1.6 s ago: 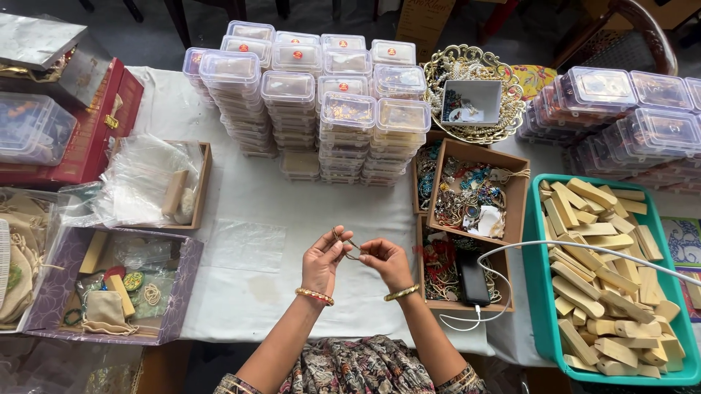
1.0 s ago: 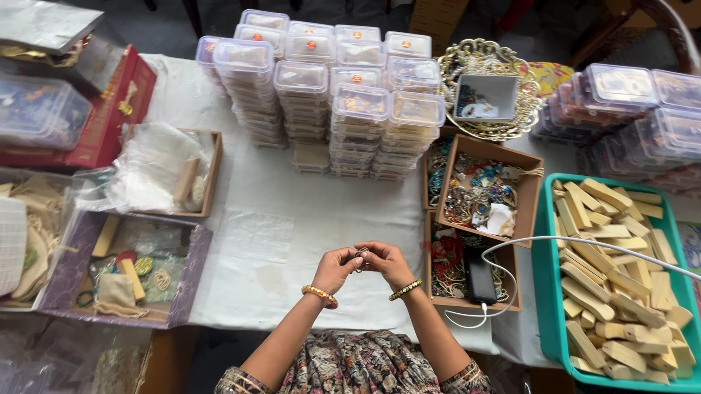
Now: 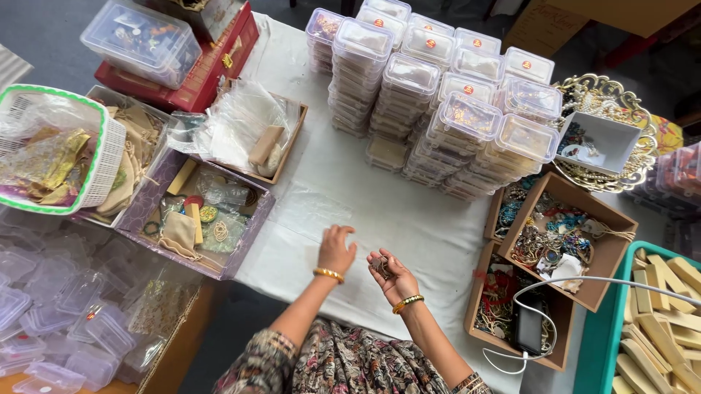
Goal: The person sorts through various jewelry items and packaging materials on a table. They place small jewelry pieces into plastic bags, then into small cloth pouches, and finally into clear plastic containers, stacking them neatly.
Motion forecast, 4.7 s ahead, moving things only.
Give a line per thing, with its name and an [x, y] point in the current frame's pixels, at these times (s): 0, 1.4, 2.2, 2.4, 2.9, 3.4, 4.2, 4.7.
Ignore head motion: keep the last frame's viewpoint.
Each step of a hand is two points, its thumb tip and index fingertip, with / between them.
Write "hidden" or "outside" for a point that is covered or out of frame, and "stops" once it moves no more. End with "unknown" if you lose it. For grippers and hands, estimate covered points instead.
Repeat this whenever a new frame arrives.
small clear plastic bag: [310, 222] [350, 240] [354, 241] [358, 242] [374, 252] [376, 254] [400, 248] [400, 242]
left hand: [355, 244]/[352, 231] [376, 252]/[386, 250] [393, 262]/[390, 260] [392, 264]/[390, 262] [357, 262]/[358, 249] [360, 269]/[360, 252] [393, 253]/[388, 243] [373, 244]/[376, 243]
right hand: [393, 257]/[380, 250] [405, 255]/[390, 253] [411, 254]/[387, 255] [409, 254]/[386, 256] [404, 272]/[418, 263] [380, 289]/[396, 256] [420, 255]/[421, 245] [427, 245]/[428, 243]

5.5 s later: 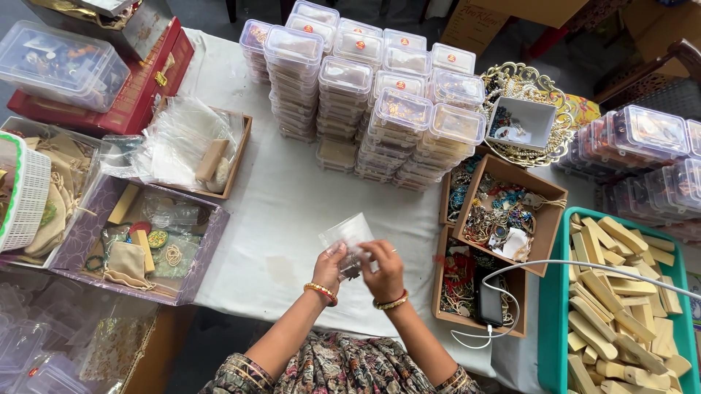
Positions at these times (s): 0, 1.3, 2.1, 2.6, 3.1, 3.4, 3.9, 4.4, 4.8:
dark cord necklace with pendant: [352, 266] [358, 271] [351, 255] [346, 246] [343, 267] [345, 274] [364, 270] [369, 273] [371, 275]
small clear plastic bag: [348, 243] [360, 258] [360, 243] [343, 244] [344, 264] [343, 271] [363, 268] [369, 271] [371, 274]
left hand: [342, 245]/[349, 241] [349, 252]/[354, 248] [339, 240]/[331, 226] [340, 246]/[339, 234] [335, 248]/[335, 248] [331, 256]/[329, 251] [116, 286]/[118, 280] [138, 329]/[119, 318] [74, 245]/[73, 234]
right hand: [361, 254]/[361, 245] [374, 251]/[376, 247] [371, 251]/[373, 246] [362, 251]/[365, 233] [344, 259]/[344, 247] [342, 267]/[342, 264] [365, 262]/[367, 255] [371, 264]/[371, 260] [372, 268]/[373, 264]

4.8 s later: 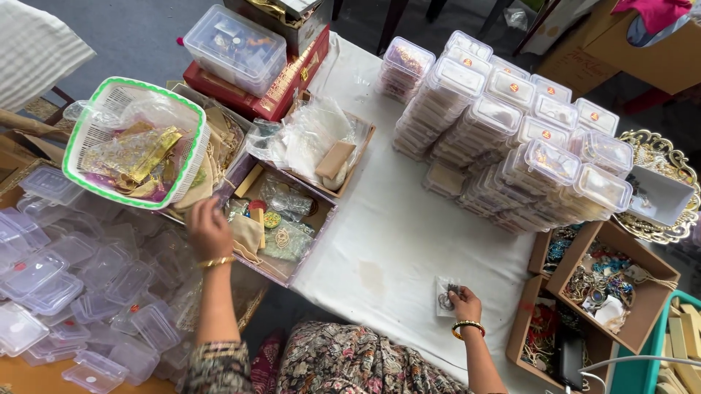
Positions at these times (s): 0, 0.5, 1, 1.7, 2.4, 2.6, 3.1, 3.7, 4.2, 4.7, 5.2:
dark cord necklace with pendant: [447, 298] [441, 298] [438, 299] [452, 301] [428, 298] hidden hidden hidden hidden hidden hidden
small clear plastic bag: [447, 297] [441, 297] [437, 297] [452, 300] [427, 300] [426, 301] [439, 291] [450, 284] hidden hidden hidden
beige cloth drawstring pouch: [197, 194] [200, 177] [357, 182] [412, 254] [417, 255] [417, 255] [427, 253] [431, 259] [451, 273] [441, 282] [462, 260]
left hand: [213, 209]/[214, 200] [201, 189]/[199, 183] [368, 209]/[360, 216] [431, 288]/[431, 279] [426, 279]/[423, 277] [429, 282]/[427, 280] [436, 283]/[432, 280] [449, 282]/[444, 281] [453, 283]/[461, 259] [441, 269]/[440, 267] [451, 260]/[456, 253]
right hand: [450, 291]/[450, 287] [444, 291]/[446, 286] [442, 291]/[446, 286] [456, 298]/[457, 293] [428, 294]/[428, 290] [425, 292]/[425, 287] [441, 285]/[451, 279] [444, 281]/[458, 273] [461, 275]/[462, 269] [455, 272]/[456, 267] [462, 264]/[468, 262]

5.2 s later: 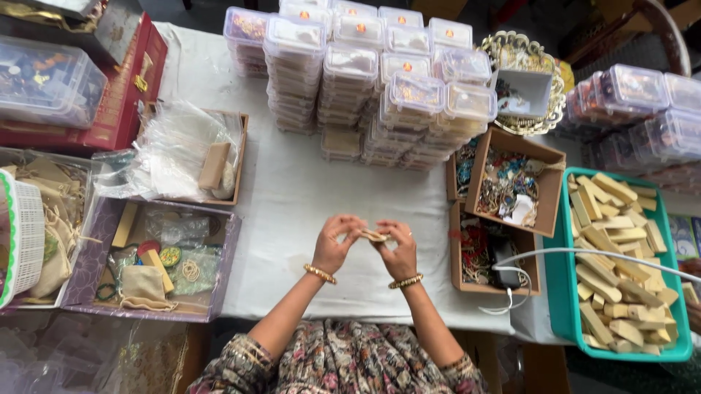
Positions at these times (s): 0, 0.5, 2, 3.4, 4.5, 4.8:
beige cloth drawstring pouch: [372, 235] [374, 223] [364, 241] [361, 253] [376, 256] [379, 252]
left hand: [362, 239]/[365, 231] [351, 228]/[347, 213] [360, 248]/[362, 233] [321, 250]/[310, 235] [60, 294]/[51, 287] [122, 377]/[112, 376]
right hand: [373, 240]/[377, 235] [385, 238]/[390, 233] [372, 251]/[377, 241] [358, 256]/[361, 247] [373, 254]/[380, 251] [374, 252]/[384, 249]

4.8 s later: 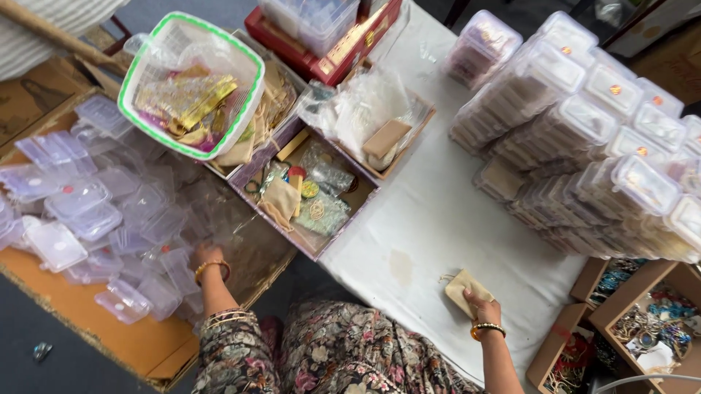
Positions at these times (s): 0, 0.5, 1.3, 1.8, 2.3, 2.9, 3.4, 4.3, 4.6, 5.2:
beige cloth drawstring pouch: [469, 292] [472, 286] [473, 287] [473, 284] [465, 285] [460, 304] [478, 310] [458, 292] [479, 288] [481, 253]
clear plastic lidded container: [159, 295] [159, 295] [159, 295] [157, 299] [134, 281] [439, 235] [476, 249] [513, 255] [498, 258] [520, 245]
left hand: [215, 245]/[209, 239] [206, 273]/[197, 266] [192, 279]/[185, 270] [166, 311]/[173, 311] [142, 289]/[130, 296] [419, 243]/[418, 223] [447, 255]/[452, 219] [461, 238]/[493, 219] [478, 238]/[485, 239] [490, 225]/[493, 220]
right hand: [466, 289]/[473, 292] [470, 285]/[474, 284] [471, 285]/[478, 282] [470, 282]/[477, 279] [462, 283]/[468, 282] [458, 304]/[465, 297] [477, 311]/[485, 303] [455, 295]/[459, 286] [474, 291]/[481, 284] [484, 259]/[489, 250]

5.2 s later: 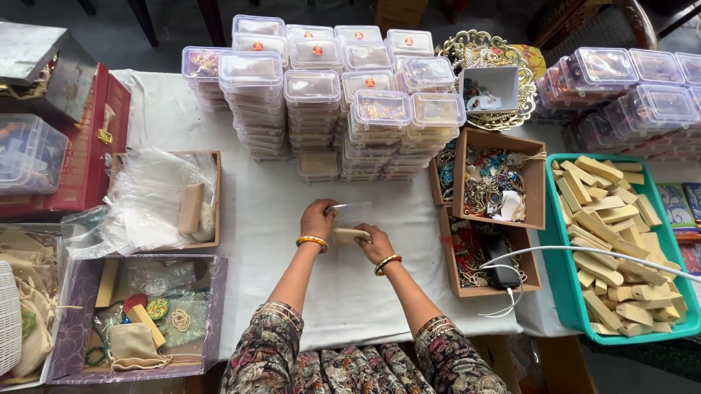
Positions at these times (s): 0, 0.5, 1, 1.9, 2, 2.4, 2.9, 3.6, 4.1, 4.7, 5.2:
beige cloth drawstring pouch: [350, 235] [352, 229] [356, 233] [356, 239] [357, 237] [353, 238] [351, 234] [354, 233] [343, 230] [333, 230] [321, 210]
clear plastic lidded container: [350, 223] [352, 224] [356, 231] [356, 237] [357, 234] [354, 237] [351, 232] [355, 232] [342, 230] [333, 230] [320, 209]
left hand: [336, 211]/[335, 205] [343, 231]/[334, 213] [343, 225]/[346, 220] [336, 239]/[342, 235] [336, 239]/[345, 231] [336, 242]/[341, 235] [346, 255]/[347, 240] [349, 255]/[347, 238] [336, 236]/[329, 228] [327, 241]/[319, 239] [313, 221]/[299, 211]
right hand: [356, 238]/[355, 228] [359, 232]/[361, 225] [365, 226]/[364, 221] [371, 234]/[368, 228] [373, 230]/[377, 215] [371, 233]/[375, 227] [367, 243]/[353, 216] [367, 242]/[359, 215] [355, 236]/[362, 230] [346, 232]/[353, 226] [336, 210]/[344, 203]

